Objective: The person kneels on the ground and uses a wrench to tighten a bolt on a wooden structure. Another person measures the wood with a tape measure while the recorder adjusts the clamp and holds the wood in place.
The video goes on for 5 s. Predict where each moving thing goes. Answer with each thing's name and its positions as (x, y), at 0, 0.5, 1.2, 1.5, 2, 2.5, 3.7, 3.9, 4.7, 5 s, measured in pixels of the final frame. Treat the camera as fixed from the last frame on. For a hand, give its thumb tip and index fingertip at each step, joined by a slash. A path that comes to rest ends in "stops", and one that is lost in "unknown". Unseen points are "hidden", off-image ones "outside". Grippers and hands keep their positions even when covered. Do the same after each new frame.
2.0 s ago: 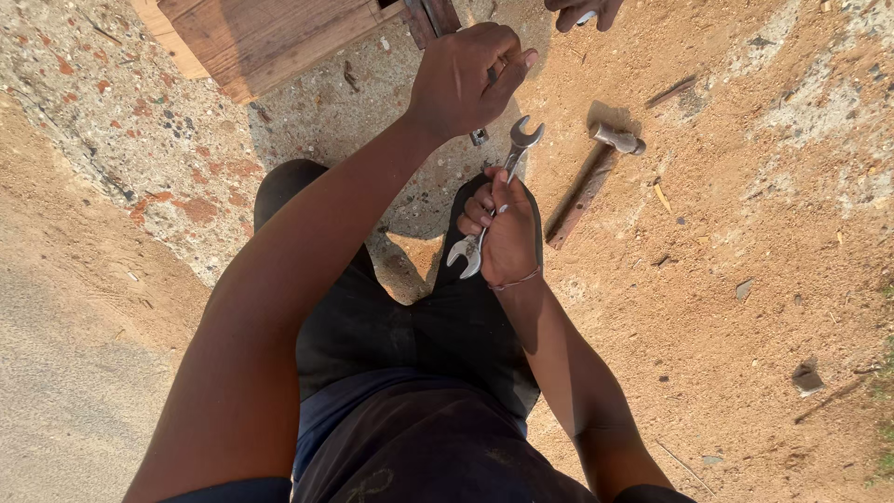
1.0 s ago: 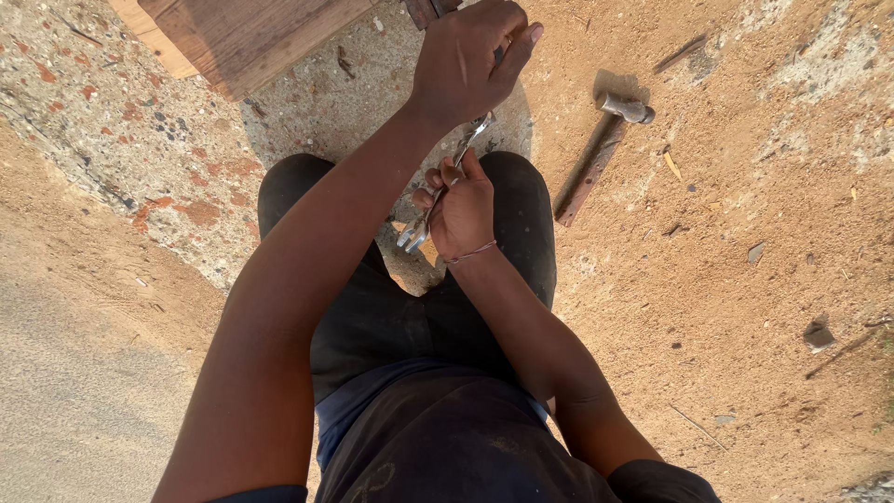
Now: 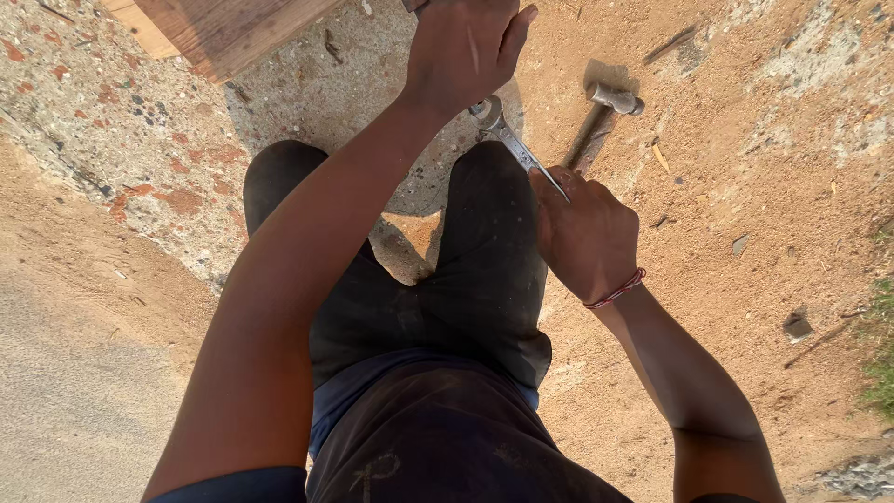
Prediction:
silver open-ended wrench: (535, 165) (494, 167) (443, 159) (424, 168) (422, 153) (417, 128) (448, 158) (444, 150) (493, 130) (516, 132)
left hand: (531, 13)/(505, 22) (531, 13)/(503, 22) (524, 23)/(494, 33) (525, 23)/(492, 37) (525, 35)/(491, 49) (519, 41)/(486, 56) (511, 66)/(481, 70) (504, 52)/(474, 64) (519, 46)/(493, 65) (526, 61)/(506, 76)
right hand: (540, 200)/(534, 174) (492, 201)/(493, 174) (423, 216)/(434, 206) (408, 231)/(405, 219) (359, 206)/(350, 193) (339, 167)/(337, 150) (420, 252)/(401, 223) (441, 243)/(439, 203) (527, 107)/(539, 75) (553, 117)/(613, 89)

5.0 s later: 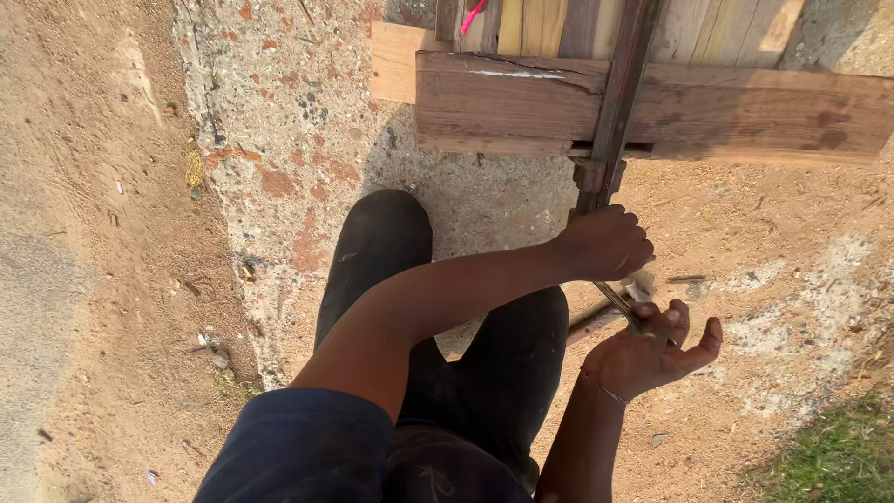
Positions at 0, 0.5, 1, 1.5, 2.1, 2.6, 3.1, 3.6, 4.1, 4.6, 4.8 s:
silver open-ended wrench: (624, 307) (634, 305) (677, 275) (625, 261) (596, 251) (602, 247) (627, 277) (577, 329) (517, 274) (522, 265) (546, 295)
left hand: (639, 261)/(619, 260) (628, 274)/(614, 277) (636, 273)/(622, 275) (620, 277)/(604, 274) (617, 276)/(603, 271) (629, 266)/(609, 261) (621, 264)/(604, 257) (615, 245)/(614, 234) stops
right hand: (664, 319)/(707, 325) (705, 283)/(704, 285) (743, 246)/(747, 246) (678, 216)/(690, 216) (644, 210)/(675, 209) (627, 229)/(633, 245) (676, 268)/(663, 268) (508, 383)/(528, 341) (438, 297)/(448, 260) (448, 276)/(461, 253) (515, 308)/(513, 297)

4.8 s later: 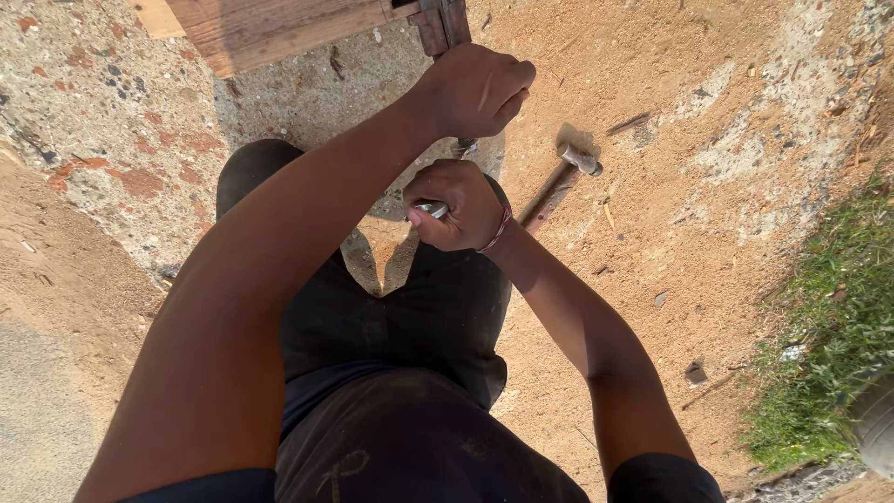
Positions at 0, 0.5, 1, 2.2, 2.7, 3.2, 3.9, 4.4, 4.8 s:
silver open-ended wrench: (444, 189) (473, 167) (453, 178) (542, 197) (589, 271) (614, 98) (583, 91) (623, 136) (585, 165)
left hand: (525, 91)/(513, 86) (517, 101)/(513, 87) (512, 114)/(503, 108) (543, 118)/(545, 100) (555, 116)/(559, 96) (586, 41)/(570, 36) (540, 65)/(539, 55) (569, 68)/(568, 62) (572, 66)/(573, 62)
right hand: (409, 217)/(409, 206) (409, 219)/(427, 213) (411, 245)/(428, 241) (555, 140)/(538, 178) (629, 218)/(562, 207) (653, 53)/(602, 90) (602, 114)/(593, 75) (688, 113)/(637, 117) (722, 93)/(641, 131)

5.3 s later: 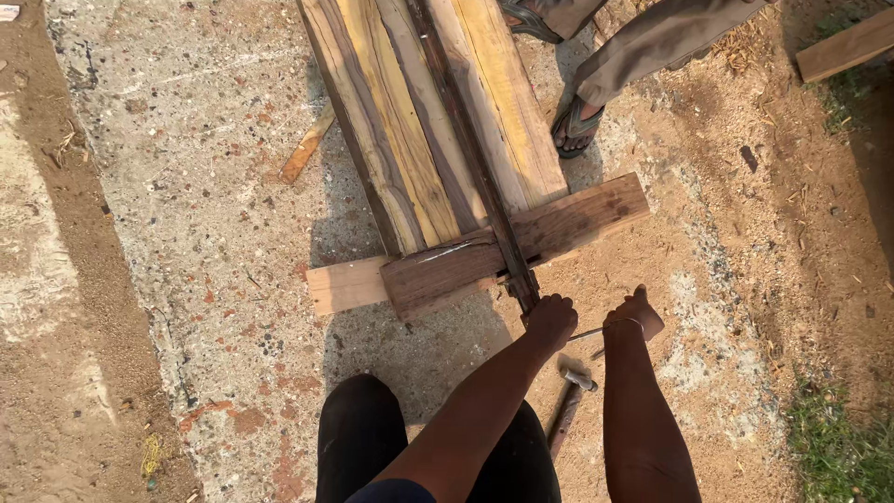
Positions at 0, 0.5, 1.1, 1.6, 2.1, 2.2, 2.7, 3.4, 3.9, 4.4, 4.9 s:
silver open-ended wrench: (594, 331) (553, 334) (544, 329) (582, 355) (607, 337) (598, 339) (611, 345) stops
wooden plank panel with bar clamp: (454, 147) (454, 147) (454, 147) (454, 147) (454, 147) (454, 147) (454, 147) (454, 147) (454, 147) (454, 147) (493, 230)
left hand: (562, 329)/(562, 326) (546, 345)/(544, 332) (542, 332)/(543, 319) (542, 346)/(540, 341) (539, 353)/(537, 352) (541, 354)/(540, 351) (559, 347)/(561, 342) (559, 328)/(546, 326) (547, 332)/(541, 329) (411, 280)/(371, 292) (362, 290)/(376, 306)
right hand: (645, 287)/(629, 298) (576, 288)/(607, 294) (539, 315)/(556, 314) (588, 327)/(588, 335) (592, 331)/(594, 334) (583, 339)/(594, 330) (651, 246)/(639, 235) (565, 350)/(569, 336) (551, 359)/(552, 350) (557, 374)/(560, 365) (632, 317)/(631, 322)

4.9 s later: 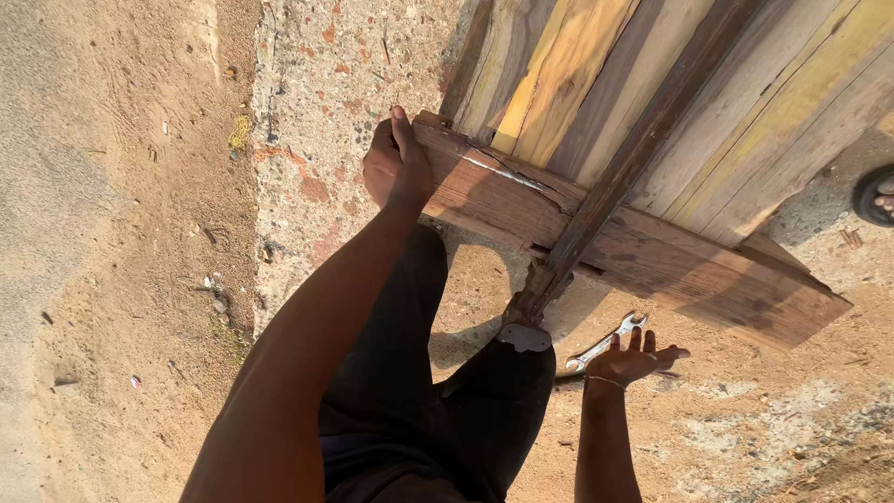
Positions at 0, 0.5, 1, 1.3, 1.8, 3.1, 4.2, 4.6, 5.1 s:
wooden plank panel with bar clamp: (629, 147) (655, 146) (665, 151) (697, 108) (743, 49) outside outside (778, 3) (725, 56)
left hand: (396, 109)/(411, 137) (399, 121)/(410, 134) (435, 108)/(443, 130) (451, 90)/(458, 117) (451, 80)/(456, 105) (448, 59)/(452, 89) stops
right hand: (681, 357)/(677, 351) (682, 290)/(747, 299) (677, 314)/(724, 336) (565, 366)/(606, 363) (571, 355)/(602, 354) stops

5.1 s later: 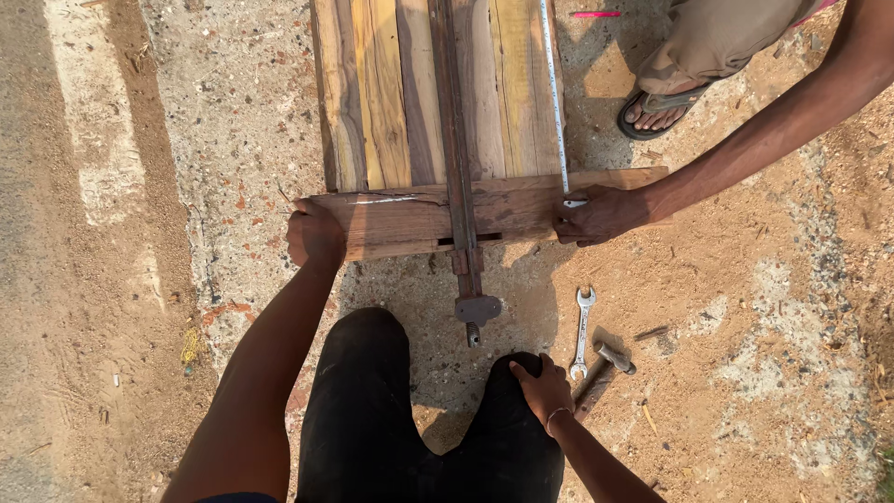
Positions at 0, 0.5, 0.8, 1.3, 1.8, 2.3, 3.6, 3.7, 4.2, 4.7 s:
wooden plank panel with bar clamp: (447, 126) (444, 184) (435, 196) (419, 205) (428, 204) (446, 190) (463, 178) (466, 175) (470, 170) (472, 181)
left hand: (297, 197)/(314, 217) (285, 206)/(304, 219) (274, 217)/(287, 224) (261, 224)/(267, 237) (267, 220)/(277, 230) (288, 210)/(297, 226) (315, 211)/(334, 227) (318, 212)/(338, 231) stops

